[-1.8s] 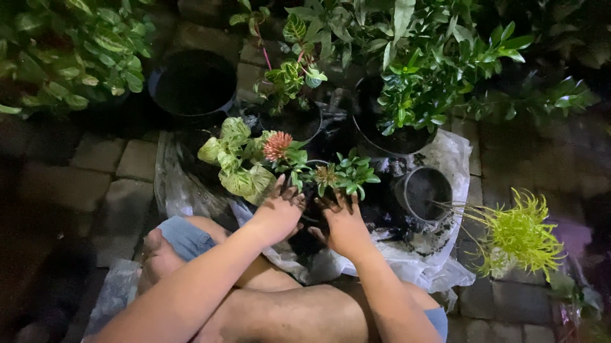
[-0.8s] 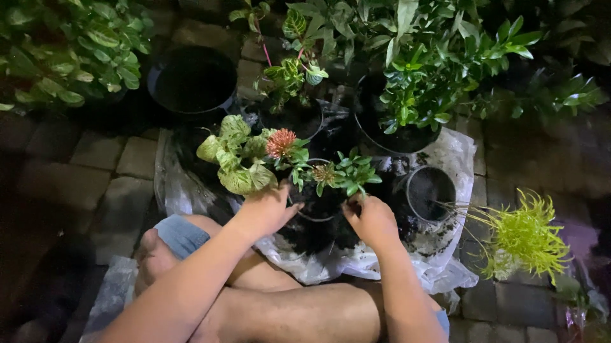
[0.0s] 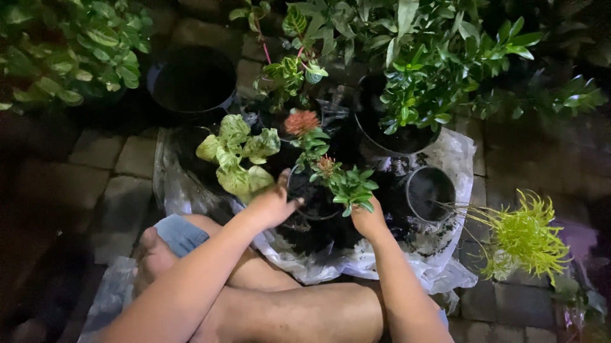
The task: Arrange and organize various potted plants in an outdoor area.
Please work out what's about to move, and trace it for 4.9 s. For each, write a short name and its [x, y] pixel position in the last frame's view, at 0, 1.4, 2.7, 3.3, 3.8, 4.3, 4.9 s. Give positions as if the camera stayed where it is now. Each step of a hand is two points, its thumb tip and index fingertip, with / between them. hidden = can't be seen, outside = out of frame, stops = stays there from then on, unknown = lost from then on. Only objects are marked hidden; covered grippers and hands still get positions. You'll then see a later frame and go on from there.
left hand: [302, 202]/[287, 170] [289, 187]/[294, 161] [291, 214]/[307, 185] [294, 215]/[299, 192] [296, 212]/[303, 187] [295, 214]/[300, 190] [295, 211]/[297, 186]
right hand: [350, 198]/[349, 201] [332, 214]/[326, 210] [329, 215]/[323, 191] [329, 216]/[325, 196] [333, 222]/[324, 203] [335, 222]/[326, 200] [352, 197]/[357, 187]

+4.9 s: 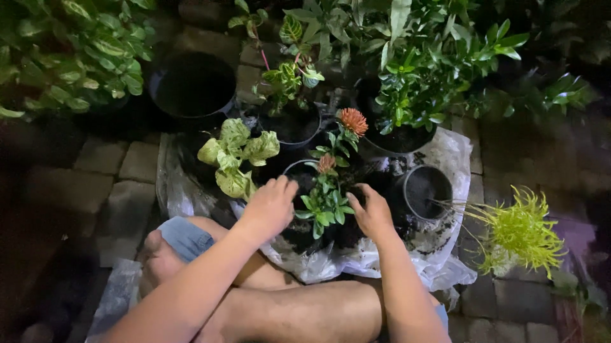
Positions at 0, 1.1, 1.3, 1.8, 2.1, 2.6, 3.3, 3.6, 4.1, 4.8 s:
black pot with red-flowering ixora plant: [317, 187] [326, 168] [338, 166] [346, 168] [340, 170] [335, 176] [334, 175] [334, 175] [333, 179] [323, 182]
left hand: [291, 210]/[293, 186] [299, 179]/[292, 157] [313, 176]/[308, 154] [318, 185]/[311, 161] [314, 183]/[306, 162] [311, 183]/[302, 167] [316, 226]/[307, 214] [306, 195]/[295, 186] [317, 197]/[304, 182] [313, 203]/[300, 191]
right hand: [348, 195]/[353, 186] [323, 215]/[336, 198] [311, 219]/[315, 205] [279, 231]/[278, 221] [284, 235]/[283, 222] [315, 232]/[313, 226] [314, 235]/[320, 212] [318, 236]/[315, 227] [326, 236]/[324, 231] [338, 210]/[344, 198]

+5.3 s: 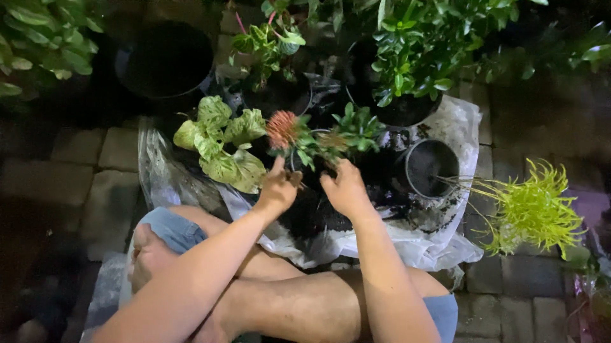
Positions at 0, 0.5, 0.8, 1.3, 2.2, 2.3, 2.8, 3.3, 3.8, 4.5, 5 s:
black pot with red-flowering ixora plant: [317, 157] [321, 158] [321, 164] [322, 165] [314, 172] [314, 172] [314, 172] [314, 171] [318, 156] [315, 148] [315, 148]
white plastic sheet: [330, 213] [330, 213] [330, 213] [330, 213] [330, 213] [330, 213] [330, 213] [330, 213] [330, 213] [320, 218] [314, 216]
left hand: [297, 171]/[287, 157] [278, 157]/[290, 160] [289, 159]/[292, 161] [301, 175]/[296, 144] [298, 204]/[292, 188] [301, 207]/[294, 188] [296, 206]/[299, 186] [277, 181]/[281, 154] [297, 162]/[287, 145] [298, 242]/[297, 211] [287, 221]/[287, 217]
right hand: [317, 172]/[329, 160] [312, 179]/[312, 179] [324, 180]/[323, 178] [326, 194]/[330, 193] [334, 186]/[342, 172] [317, 197]/[325, 182] [318, 196]/[323, 183] [341, 170]/[353, 158] [338, 168]/[350, 155] [325, 228]/[334, 214] [331, 235]/[333, 233]

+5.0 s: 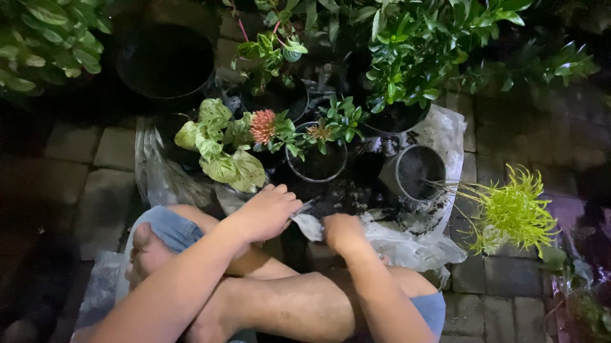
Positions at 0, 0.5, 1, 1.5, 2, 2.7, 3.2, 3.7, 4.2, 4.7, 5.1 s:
black pot with red-flowering ixora plant: [316, 150] [316, 150] [316, 150] [317, 150] [327, 128] [327, 126] [330, 118] [326, 129] [321, 155] [320, 167] [325, 176]
left hand: [289, 220]/[289, 215] [283, 269]/[287, 263] [282, 208]/[278, 198] [297, 161]/[291, 155] [307, 143]/[299, 148] [304, 146]/[296, 135] [306, 136]/[291, 122] [305, 146]/[299, 131] [298, 159]/[293, 160] [304, 167]/[291, 162] [319, 195]/[313, 201]
right hand: [330, 235]/[332, 234] [340, 246]/[341, 246] [335, 208]/[338, 199] [336, 186]/[345, 173] [328, 166]/[339, 157] [299, 174]/[306, 169] [302, 156]/[314, 166] [270, 219]/[265, 200] [307, 218]/[303, 214] [360, 189]/[363, 183] [360, 177]/[357, 178]

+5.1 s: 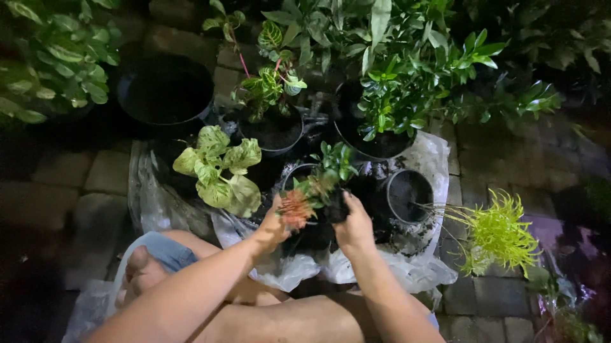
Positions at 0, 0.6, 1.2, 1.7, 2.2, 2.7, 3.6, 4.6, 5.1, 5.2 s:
left hand: [307, 208]/[302, 215] [295, 206]/[288, 205] [291, 191]/[295, 194] [288, 192]/[293, 173] [297, 194]/[284, 162] [287, 208]/[290, 192] [265, 183]/[284, 176] [261, 175]/[279, 187] [265, 200]/[270, 199] [261, 208]/[269, 203]
right hand: [346, 191]/[342, 192] [322, 205]/[324, 200] [313, 220]/[316, 210] [302, 213]/[315, 208] [279, 222]/[299, 198] [290, 213]/[310, 196] [289, 230]/[307, 204] [296, 239]/[307, 208] [284, 258]/[301, 226] [286, 255]/[299, 215]

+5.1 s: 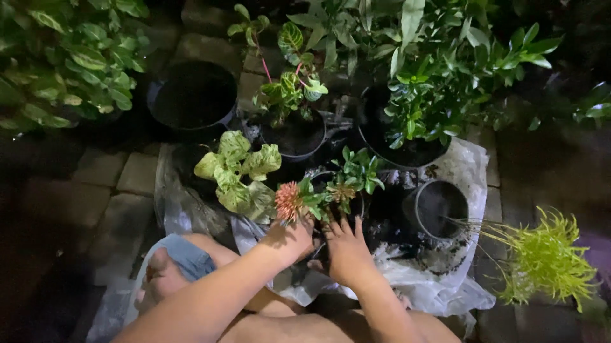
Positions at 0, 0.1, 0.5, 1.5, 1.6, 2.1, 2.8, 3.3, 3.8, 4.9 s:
black pot with red-flowering ixora plant: [331, 201] [331, 201] [331, 201] [334, 194] [335, 193] [334, 184] [334, 183] [334, 183] [334, 183] [333, 190]
left hand: [293, 204]/[298, 204] [288, 212]/[296, 207] [291, 203]/[308, 196] [304, 223]/[324, 215] [304, 205]/[317, 192] [317, 201]/[300, 173] [310, 216]/[319, 177] [311, 199]/[323, 174] [315, 207]/[323, 185] [305, 201]/[300, 161]
right hand: [310, 264]/[328, 232] [312, 261]/[326, 221] [315, 256]/[331, 222] [356, 199]/[371, 188] [357, 203]/[364, 195] [362, 199]/[363, 202] [344, 221]/[351, 189] [337, 215]/[336, 188] [351, 212]/[349, 190] [356, 278]/[360, 275]

